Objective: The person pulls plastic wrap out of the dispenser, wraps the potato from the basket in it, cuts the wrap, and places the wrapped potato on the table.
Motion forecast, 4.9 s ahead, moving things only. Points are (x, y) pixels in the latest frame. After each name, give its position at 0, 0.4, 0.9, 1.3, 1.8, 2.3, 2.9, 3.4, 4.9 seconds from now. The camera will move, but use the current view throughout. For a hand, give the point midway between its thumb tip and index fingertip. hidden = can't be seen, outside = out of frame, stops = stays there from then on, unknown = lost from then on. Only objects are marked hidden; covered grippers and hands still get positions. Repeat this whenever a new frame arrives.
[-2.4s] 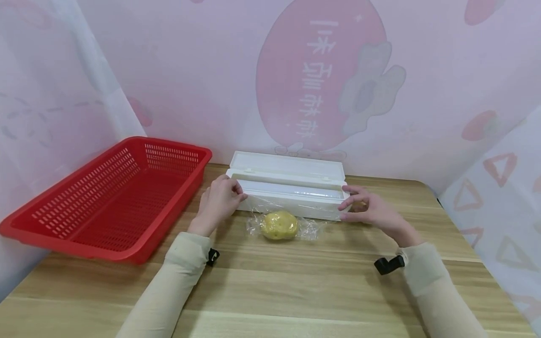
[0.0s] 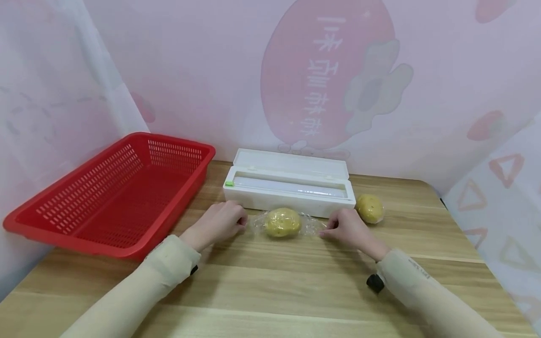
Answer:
clear plastic wrap sheet: (287, 223) (286, 224) (286, 225) (289, 224) (298, 225) (300, 238) (289, 249) stops
left hand: (230, 225) (232, 225) (238, 226) (243, 219) (275, 220) (275, 221) (273, 220) (276, 226) (277, 226)
right hand: (314, 233) (314, 233) (315, 234) (316, 227) (292, 210) (283, 211) (278, 220) (278, 225) (275, 227)

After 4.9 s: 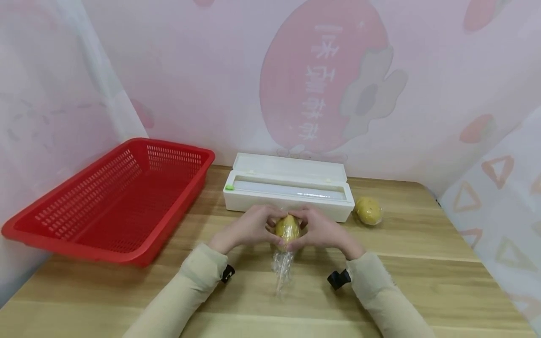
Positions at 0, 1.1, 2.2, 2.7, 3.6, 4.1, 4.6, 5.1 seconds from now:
yellow potato: (287, 231) (285, 233) (284, 231) (285, 240) (284, 241) stops
clear plastic wrap sheet: (285, 252) (284, 252) (286, 235) (287, 232) (288, 239) stops
left hand: (277, 228) (254, 245) (277, 238) (278, 233) (281, 231) (279, 234) (278, 229) (275, 229)
right hand: (276, 230) (280, 254) (283, 232) (282, 238) (279, 229) (275, 226) (276, 232) (276, 234)

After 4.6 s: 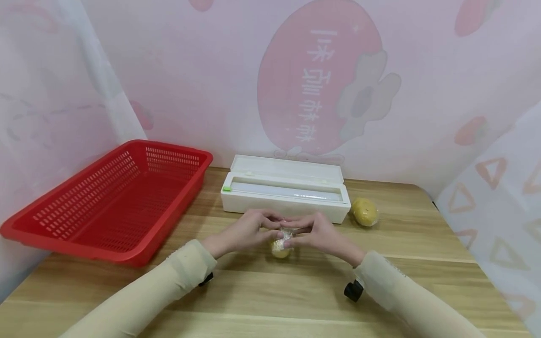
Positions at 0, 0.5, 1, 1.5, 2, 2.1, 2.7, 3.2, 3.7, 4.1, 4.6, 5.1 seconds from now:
clear plastic wrap sheet: (283, 241) (282, 243) (283, 243) (282, 240) (282, 240) (281, 241) (282, 242) (282, 240) (282, 241) (281, 241) (282, 245) (273, 254)
left hand: (274, 229) (272, 229) (273, 230) (277, 235) (279, 237) (279, 237) (278, 237) (276, 235) (274, 228) (277, 227) (262, 224) (267, 226)

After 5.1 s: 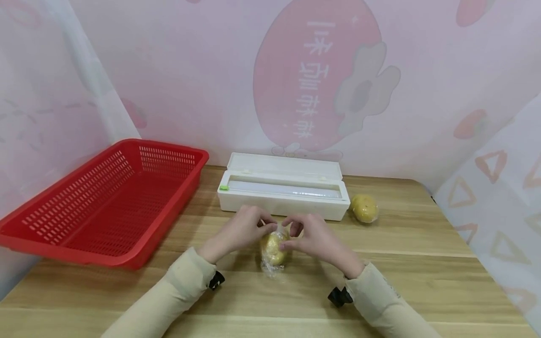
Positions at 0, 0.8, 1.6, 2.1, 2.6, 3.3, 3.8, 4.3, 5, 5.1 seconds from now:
clear plastic wrap sheet: (274, 253) (269, 248) (274, 242) (275, 245) (277, 246) (275, 247) stops
left hand: (267, 226) (249, 243) (258, 242) (260, 241) (265, 238) (266, 237) (263, 236) (265, 239) (262, 246) (262, 246)
right hand: (270, 237) (266, 229) (267, 235) (264, 242) (267, 237) (265, 239) (261, 245) (266, 241) stops

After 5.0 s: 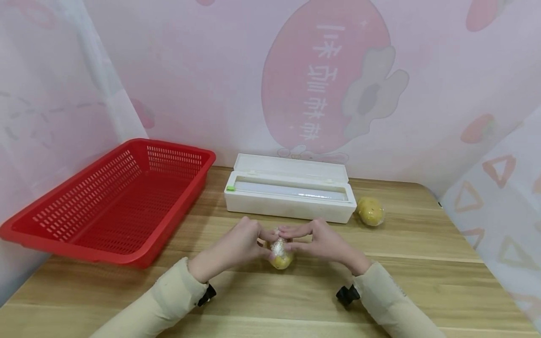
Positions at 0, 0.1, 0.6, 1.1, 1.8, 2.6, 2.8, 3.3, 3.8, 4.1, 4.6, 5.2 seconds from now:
yellow potato: (281, 253) (281, 254) (280, 252) (280, 252) (279, 248) (290, 244) (291, 246) stops
clear plastic wrap sheet: (281, 252) (280, 252) (279, 249) (280, 249) (278, 246) (290, 244) (291, 246) stops
left hand: (268, 247) (268, 247) (269, 244) (267, 246) (264, 244) (272, 231) (273, 234) (276, 231) (282, 245) (285, 245) (282, 250) (283, 252)
right hand: (272, 241) (272, 243) (272, 240) (279, 243) (275, 243) (288, 236) (290, 237) (294, 233) (290, 234) (289, 240) stops

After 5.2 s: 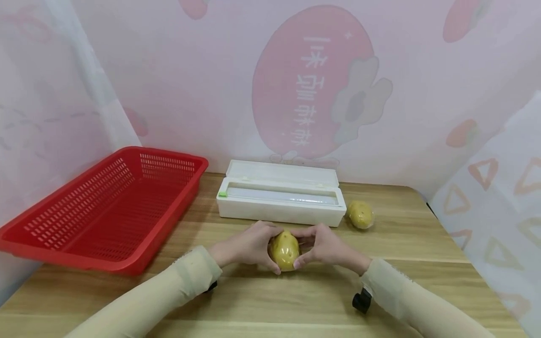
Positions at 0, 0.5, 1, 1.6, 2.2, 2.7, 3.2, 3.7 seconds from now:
yellow potato: (285, 251) (285, 252) (285, 251) (285, 251) (285, 251) (290, 252) (360, 234) hidden
clear plastic wrap sheet: (285, 251) (285, 252) (285, 251) (285, 251) (285, 251) (290, 252) (360, 234) hidden
left hand: (275, 255) (274, 255) (275, 254) (275, 254) (268, 247) stops
right hand: (280, 247) (279, 249) (280, 248) (280, 248) (280, 247) (281, 248) (350, 232) unknown

